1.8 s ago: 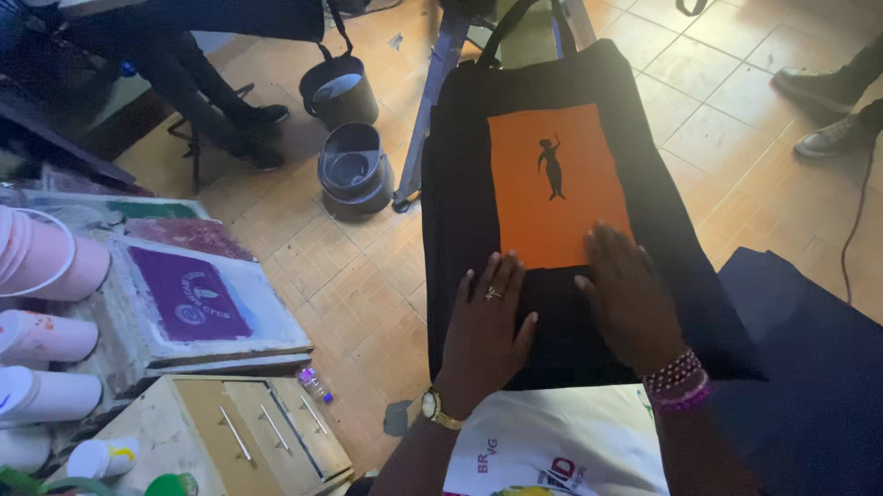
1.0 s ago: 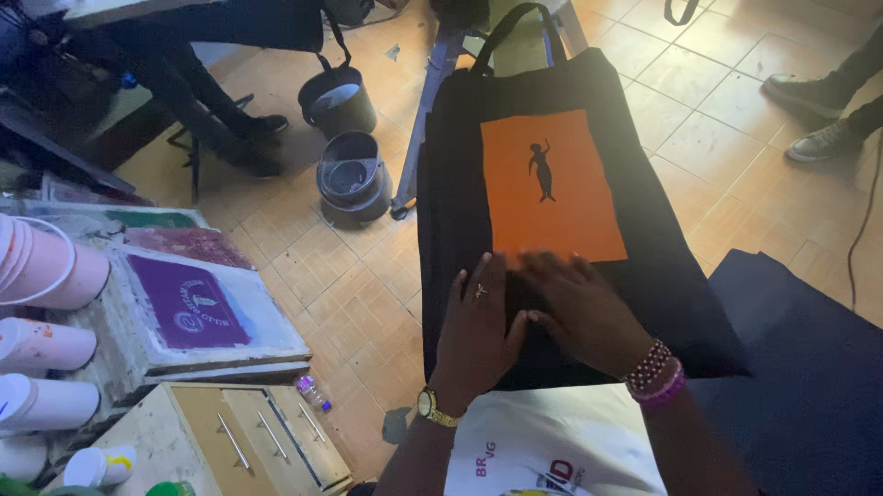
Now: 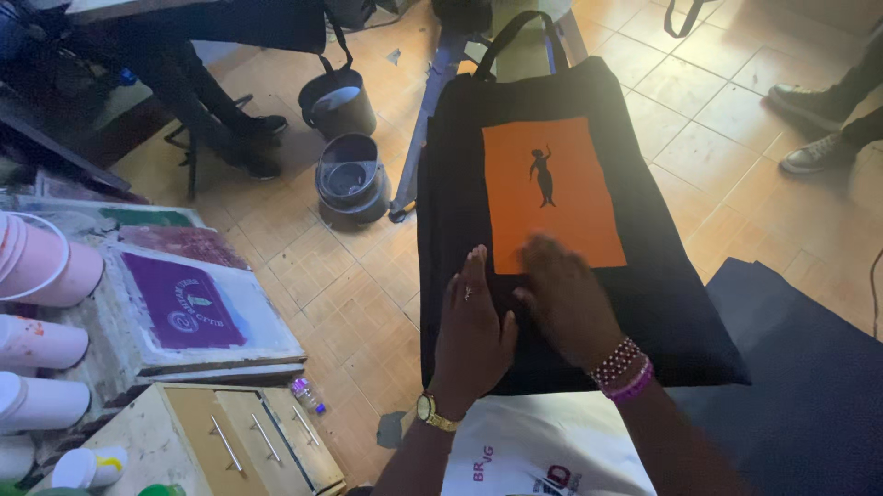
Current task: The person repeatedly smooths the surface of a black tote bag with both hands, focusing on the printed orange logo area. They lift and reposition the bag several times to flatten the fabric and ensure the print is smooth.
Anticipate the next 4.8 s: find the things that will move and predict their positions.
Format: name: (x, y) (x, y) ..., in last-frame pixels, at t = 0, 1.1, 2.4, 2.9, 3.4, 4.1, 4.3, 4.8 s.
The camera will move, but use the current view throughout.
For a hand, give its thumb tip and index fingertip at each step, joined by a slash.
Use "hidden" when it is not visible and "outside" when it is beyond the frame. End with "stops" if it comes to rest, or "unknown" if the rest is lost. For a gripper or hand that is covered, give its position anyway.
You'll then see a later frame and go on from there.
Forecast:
left hand: (509, 315)/(481, 253) (473, 301)/(460, 263) (397, 297)/(397, 317) (403, 300)/(406, 317) (428, 307)/(430, 315) (492, 323)/(492, 276) stops
right hand: (514, 288)/(518, 251) (720, 288)/(719, 270) (715, 280)/(714, 298) (713, 284)/(714, 301) (684, 292)/(695, 317) (598, 285)/(603, 258) (534, 285)/(553, 246) (549, 268)/(583, 235)

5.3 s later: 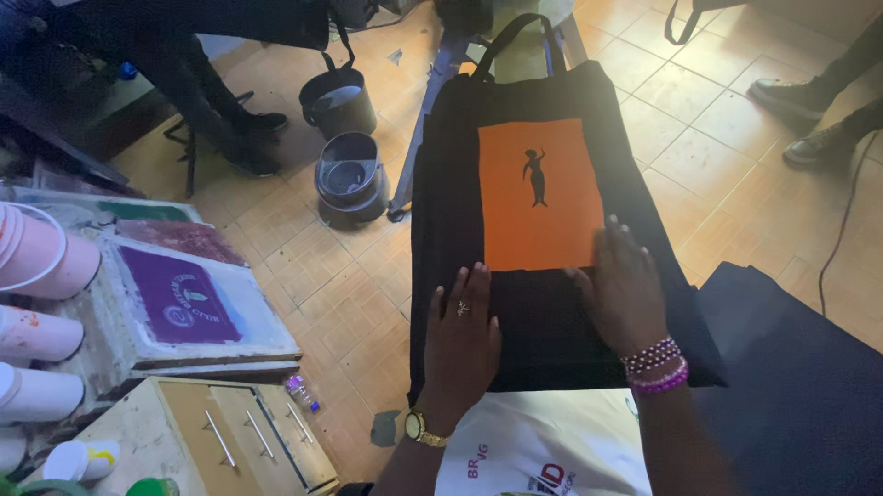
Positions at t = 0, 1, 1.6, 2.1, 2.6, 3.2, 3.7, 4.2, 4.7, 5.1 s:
black tote bag with orange print, no text: (544, 226) (509, 229) (317, 193) (317, 193) (317, 193) hidden hidden hidden hidden hidden
black Solar Sister tote bag: hidden hidden (853, 48) (853, 48) (853, 48) (578, 210) (510, 209) (492, 219) stops
left hand: (492, 318)/(489, 268) (448, 313)/(451, 281) (509, 365)/(504, 387) (524, 372)/(501, 397) (529, 375)/(510, 395) (499, 331)/(468, 295) (443, 323)/(412, 288) (483, 337)/(462, 293) (504, 333)/(483, 287) (475, 316)/(453, 283)
right hand: (567, 265)/(596, 229) (598, 316)/(587, 277) (626, 339)/(622, 373) (611, 358)/(610, 389) (638, 365)/(629, 380) (668, 357)/(661, 370) (599, 355)/(600, 335) (546, 364)/(562, 305) (536, 345)/(552, 292) (517, 357)/(534, 293)

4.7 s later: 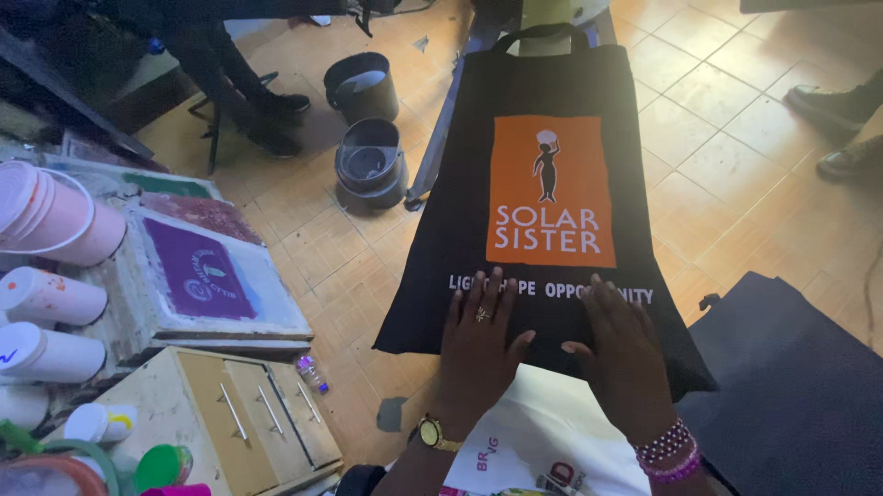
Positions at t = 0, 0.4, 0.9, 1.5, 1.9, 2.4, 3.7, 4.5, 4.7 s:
left hand: (532, 329)/(514, 280) (503, 309)/(482, 275) (502, 318)/(487, 285) (511, 334)/(529, 312) (422, 273)/(407, 258) (392, 275)/(395, 284) (370, 267)/(376, 270) stops
right hand: (563, 343)/(583, 290) (541, 354)/(564, 291) (538, 358)/(563, 299) (606, 337)/(580, 306) (649, 301)/(647, 296) (655, 303)/(652, 315) (675, 305)/(678, 315) (684, 305)/(690, 309) (686, 305)/(688, 313)

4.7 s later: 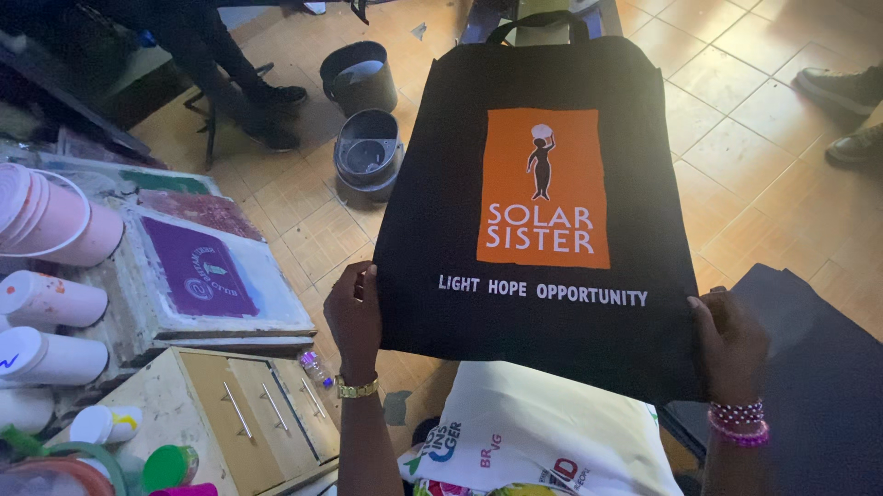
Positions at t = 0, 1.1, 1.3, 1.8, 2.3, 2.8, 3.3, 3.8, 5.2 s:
black Solar Sister tote bag: (541, 211) (539, 219) (538, 214) (548, 216) (535, 217) (509, 204) (516, 207) (520, 202) (372, 190)
left hand: (371, 268)/(375, 269) (540, 282)/(533, 230) (546, 252)/(533, 199) (549, 301)/(560, 254) (522, 280)/(508, 229) (488, 277)/(479, 235) (510, 248)/(495, 201) (525, 290)/(533, 270) (437, 289)/(425, 249)
right hand: (692, 300)/(695, 308) (564, 322)/(573, 274) (563, 324)/(569, 278) (577, 310)/(586, 268) (533, 300)/(543, 254) (533, 315)/(543, 269) (548, 315)/(561, 273) (545, 317)/(563, 271) (571, 316)/(568, 288)

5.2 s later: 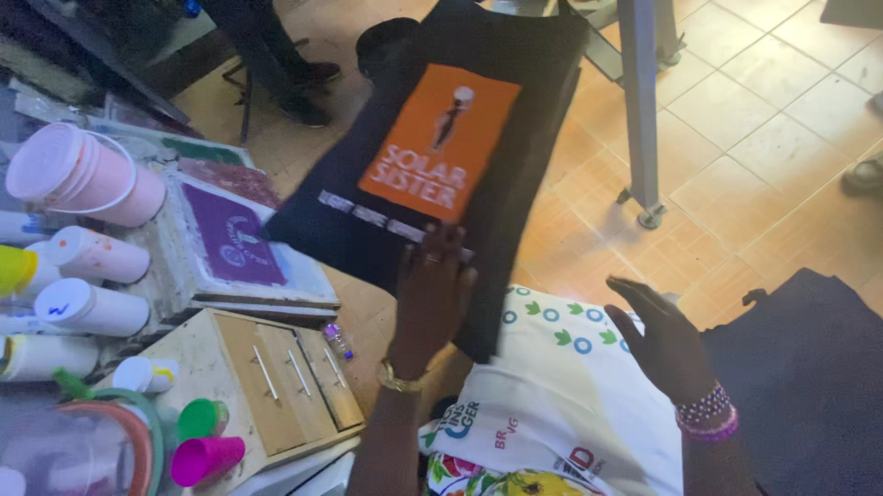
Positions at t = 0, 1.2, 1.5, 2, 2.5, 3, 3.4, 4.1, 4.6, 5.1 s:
black Solar Sister tote bag: (428, 165) outside outside hidden hidden hidden hidden hidden hidden hidden
black Solar Sister tote bag: hidden outside (775, 200) (613, 198) (602, 194) stops
left hand: (472, 272)/(464, 231) (612, 369)/(612, 373) (612, 334)/(610, 297) (614, 352)/(605, 276) (626, 334)/(605, 265) (621, 307)/(612, 261) (598, 290)/(586, 248) (531, 312)/(526, 266) (552, 311)/(531, 265) (562, 307)/(543, 261)
right hand: (608, 310)/(606, 281) (837, 342)/(830, 327) (813, 323)/(855, 292) (676, 324)/(702, 282) (609, 281)/(616, 232) (613, 280)/(612, 244) (630, 269)/(638, 248) (640, 319)/(644, 282) (657, 311)/(675, 285) (611, 297)/(618, 264)

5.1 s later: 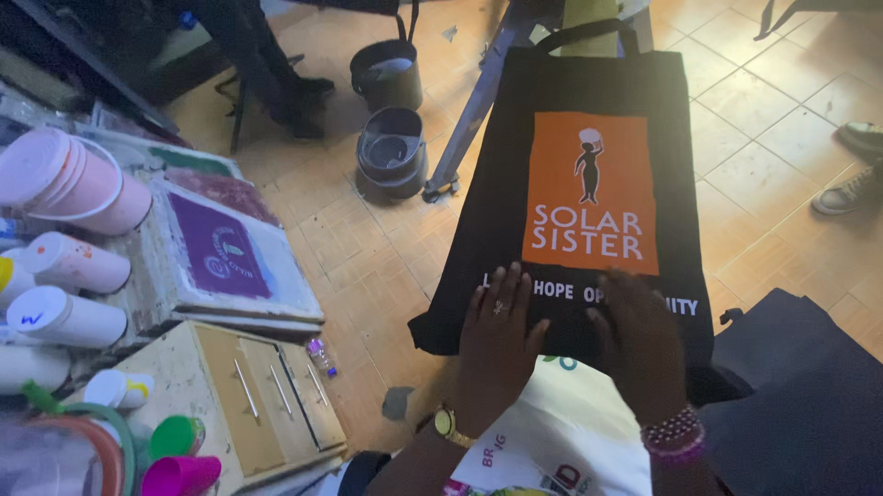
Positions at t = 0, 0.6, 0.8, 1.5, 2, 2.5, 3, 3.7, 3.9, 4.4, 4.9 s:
left hand: (546, 320)/(528, 276) (541, 314)/(524, 270) (541, 313)/(525, 269) (532, 317)/(529, 280) (462, 272)/(463, 276) (453, 263)/(452, 275) (435, 256)/(433, 264) (434, 262)/(434, 272) (435, 259)/(435, 270) (445, 285)/(442, 288) (427, 277)/(428, 281)
right hand: (593, 312)/(599, 280) (575, 305)/(590, 267) (580, 298)/(620, 249) (625, 308)/(640, 276) (700, 302)/(681, 309) (716, 298)/(708, 304) (754, 292)/(744, 304) (747, 296)/(739, 304) (749, 297)/(743, 305) (743, 350)/(761, 380) (773, 348)/(771, 364)

